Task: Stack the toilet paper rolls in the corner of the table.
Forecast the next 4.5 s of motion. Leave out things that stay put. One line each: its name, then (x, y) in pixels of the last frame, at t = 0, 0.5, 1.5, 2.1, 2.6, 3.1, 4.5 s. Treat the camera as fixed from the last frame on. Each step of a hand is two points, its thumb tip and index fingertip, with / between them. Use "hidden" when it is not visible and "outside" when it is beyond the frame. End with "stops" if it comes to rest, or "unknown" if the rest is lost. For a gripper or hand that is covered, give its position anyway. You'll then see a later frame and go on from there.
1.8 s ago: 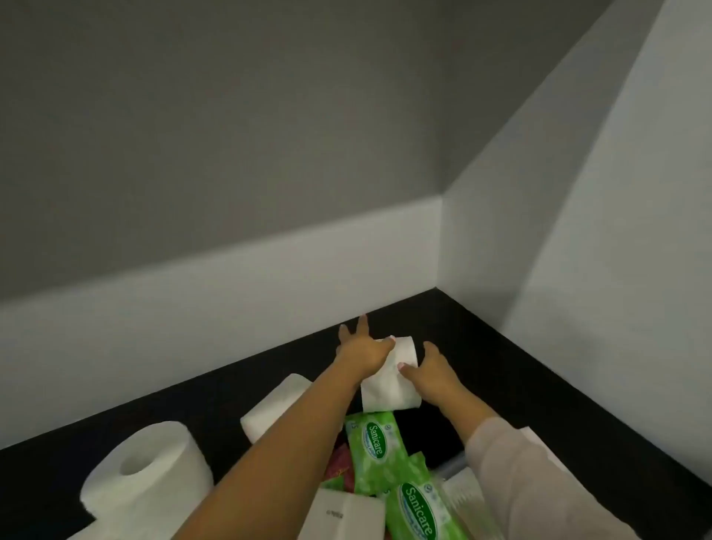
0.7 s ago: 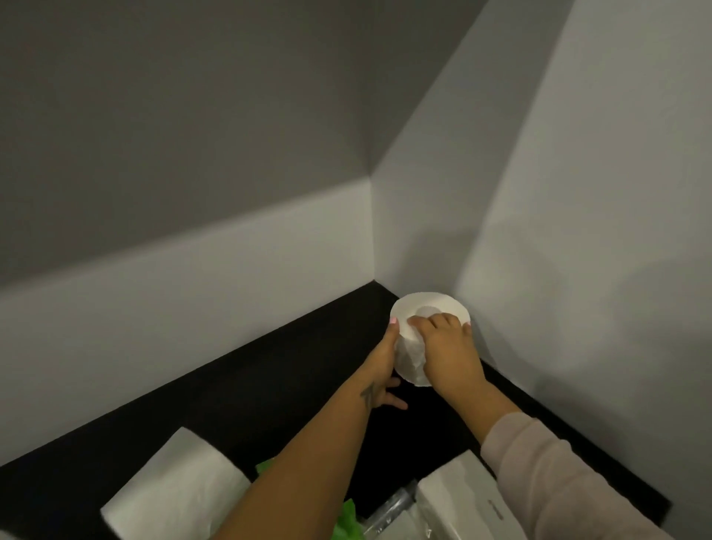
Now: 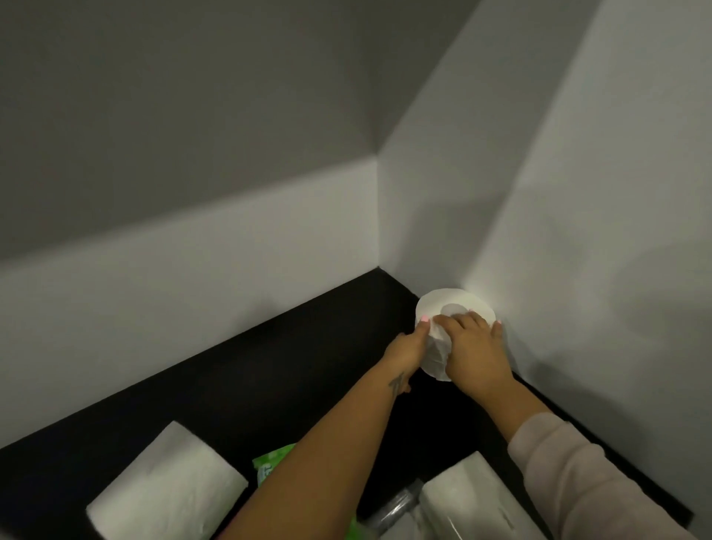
white toilet paper roll: (453, 328) (450, 347) stops
white toilet paper roll: (167, 487) (167, 487) (192, 487) (337, 381) (529, 395) (523, 390) (514, 402)
left hand: (425, 316)/(411, 338) (289, 342)/(263, 322) (179, 454)/(167, 443) (276, 344)/(300, 330) (478, 360)/(496, 384) (493, 381)/(511, 388) outside
right hand: (442, 356)/(436, 310) (330, 371)/(355, 340) (168, 490)/(222, 484) (295, 388)/(390, 337) (499, 417)/(561, 361) (499, 413)/(556, 369) (42, 534)/(129, 459)

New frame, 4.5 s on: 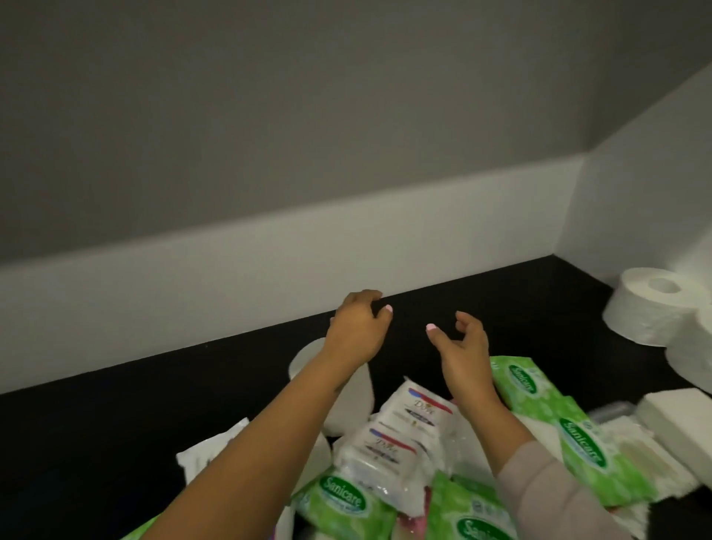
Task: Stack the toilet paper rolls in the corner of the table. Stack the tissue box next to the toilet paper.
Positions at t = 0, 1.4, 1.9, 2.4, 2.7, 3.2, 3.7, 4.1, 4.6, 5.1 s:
white toilet paper roll: (337, 392) (469, 296) (630, 265) outside outside outside outside stops
white tissue pack: (681, 429) (681, 429) (681, 429) (681, 429) (681, 429) (681, 429) (681, 429) (700, 437) (690, 411) (606, 348)
left hand: (388, 304)/(379, 289) (457, 283)/(436, 267) (614, 247)/(594, 230) (688, 241)/(670, 227) (704, 246)/(711, 234) outside/(663, 228) (691, 323)/(672, 302) (685, 394)/(655, 371) (685, 381)/(670, 374) (611, 325)/(591, 315)
right hand: (429, 324)/(457, 305) (443, 326)/(483, 271) (605, 288)/(649, 243) (697, 281)/outside (702, 274)/outside (711, 279)/outside outside (705, 456)/outside outside (633, 376)/(644, 326)

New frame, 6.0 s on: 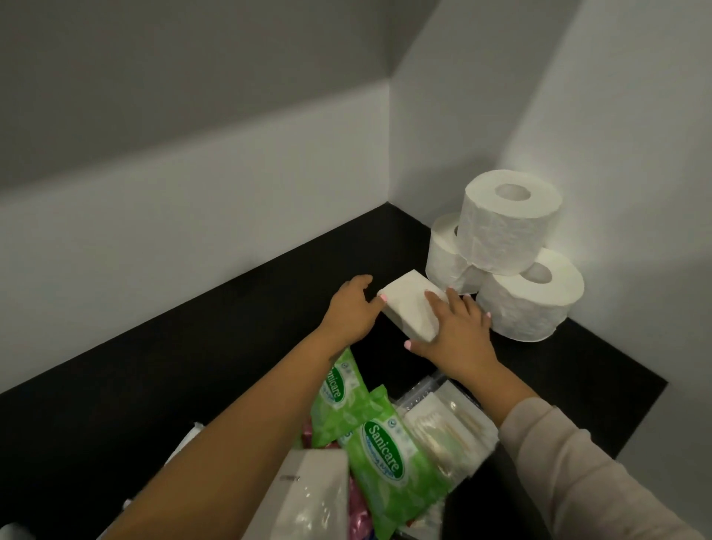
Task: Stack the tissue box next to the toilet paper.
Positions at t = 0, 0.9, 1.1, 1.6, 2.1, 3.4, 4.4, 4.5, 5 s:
white tissue pack: (305, 495) (309, 474) (308, 471) (317, 434) (395, 315) (420, 286) (411, 300) stops
left hand: (383, 293)/(368, 271) (250, 454)/(245, 407) (275, 529)/(259, 431) (276, 511)/(258, 386) (373, 334)/(359, 297) (393, 294)/(376, 246) (32, 482)/(36, 420) outside outside
right hand: (404, 340)/(429, 286) outside/(330, 423) outside/(314, 435) (323, 525)/(327, 406) (398, 367)/(411, 300) (418, 321)/(442, 261) (159, 468)/(192, 378) (109, 506)/(141, 408) outside

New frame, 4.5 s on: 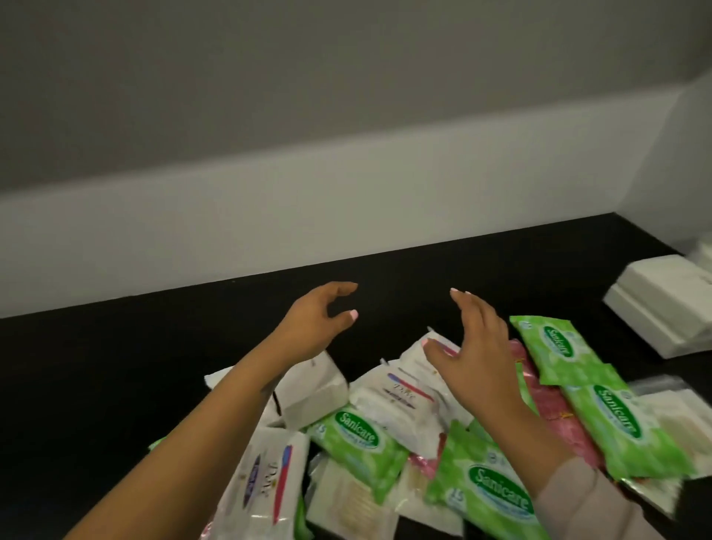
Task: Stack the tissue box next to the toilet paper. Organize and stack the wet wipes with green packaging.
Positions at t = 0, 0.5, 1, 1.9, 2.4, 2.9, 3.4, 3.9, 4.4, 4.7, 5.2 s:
white tissue pack: (310, 389) (307, 385) (310, 363) (559, 277) outside outside outside outside stops
left hand: (356, 310)/(358, 280) (303, 351)/(296, 334) (297, 326)/(300, 314) (523, 239)/(521, 234) (665, 223)/(669, 209) (676, 233)/(675, 222) (669, 228)/(666, 213) (590, 276)/(595, 260) (543, 324)/(521, 306) (546, 336)/(503, 329) (552, 330)/(518, 329)
right hand: (425, 339)/(453, 287) (323, 398)/(333, 343) (335, 376)/(332, 334) (538, 319)/(580, 259) (705, 297)/outside (709, 296)/outside (706, 294)/outside outside (646, 342)/(644, 322) (583, 358)/(593, 341) (581, 350)/(587, 337)

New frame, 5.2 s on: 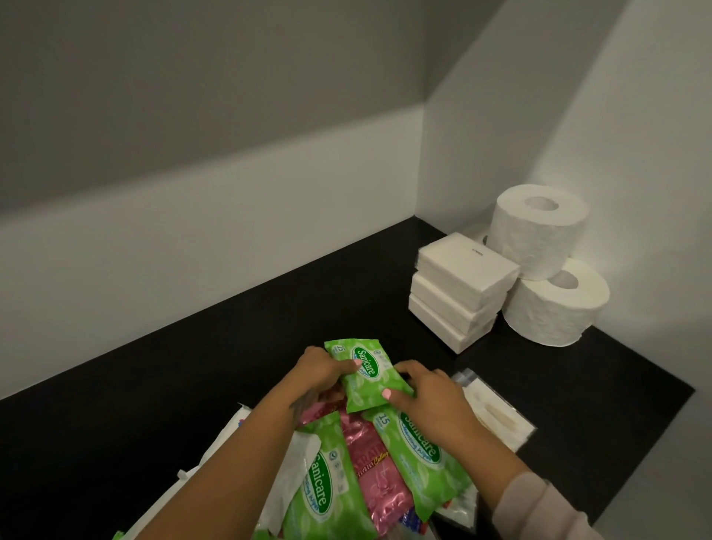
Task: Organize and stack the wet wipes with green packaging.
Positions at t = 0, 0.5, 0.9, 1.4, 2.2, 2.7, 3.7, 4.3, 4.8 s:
green Sanicare wipes pack: (367, 369) (384, 337) (388, 333) (392, 337) (395, 349) stops
green Sanicare wipes pack: (424, 453) (424, 453) (424, 453) (424, 453) (421, 444) (420, 422) (397, 334) (392, 332) (386, 340)
left hand: (365, 362)/(343, 365) (378, 339)/(349, 335) (386, 335)/(355, 329) (389, 338)/(350, 325) (418, 418)/(391, 414) (414, 395)/(407, 384) (389, 311)/(376, 306) (361, 321)/(349, 307) (299, 405)/(301, 376)
right hand: (381, 385)/(390, 363) (411, 336)/(423, 333) (404, 348)/(407, 328) (405, 363)/(405, 337) (427, 415)/(434, 394) (429, 401)/(439, 417) (394, 362)/(410, 330) (404, 373)/(420, 329) (354, 447)/(367, 402)

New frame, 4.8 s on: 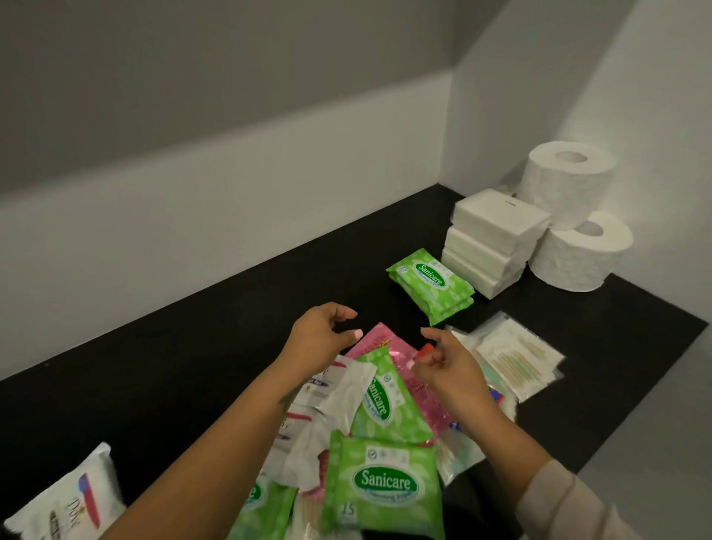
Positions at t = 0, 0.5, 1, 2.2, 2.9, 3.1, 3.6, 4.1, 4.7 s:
green Sanicare wipes pack: (385, 400) (383, 391) (397, 373) (436, 272) (434, 276) (435, 278) (437, 271) (434, 277) (434, 277)
left hand: (360, 331)/(358, 310) (349, 375)/(349, 356) (360, 358)/(352, 328) (420, 249)/(408, 246) (416, 254)/(406, 253) (416, 256)/(405, 256) (405, 258)/(395, 252) (387, 348)/(386, 338) (368, 478)/(377, 428)
right hand: (410, 365)/(417, 331) (380, 419)/(416, 395) (405, 372)/(414, 373) (443, 287)/(448, 269) (439, 294)/(453, 269) (440, 295)/(454, 268) (453, 297)/(461, 277) (424, 377)/(426, 366) (399, 523)/(406, 443)

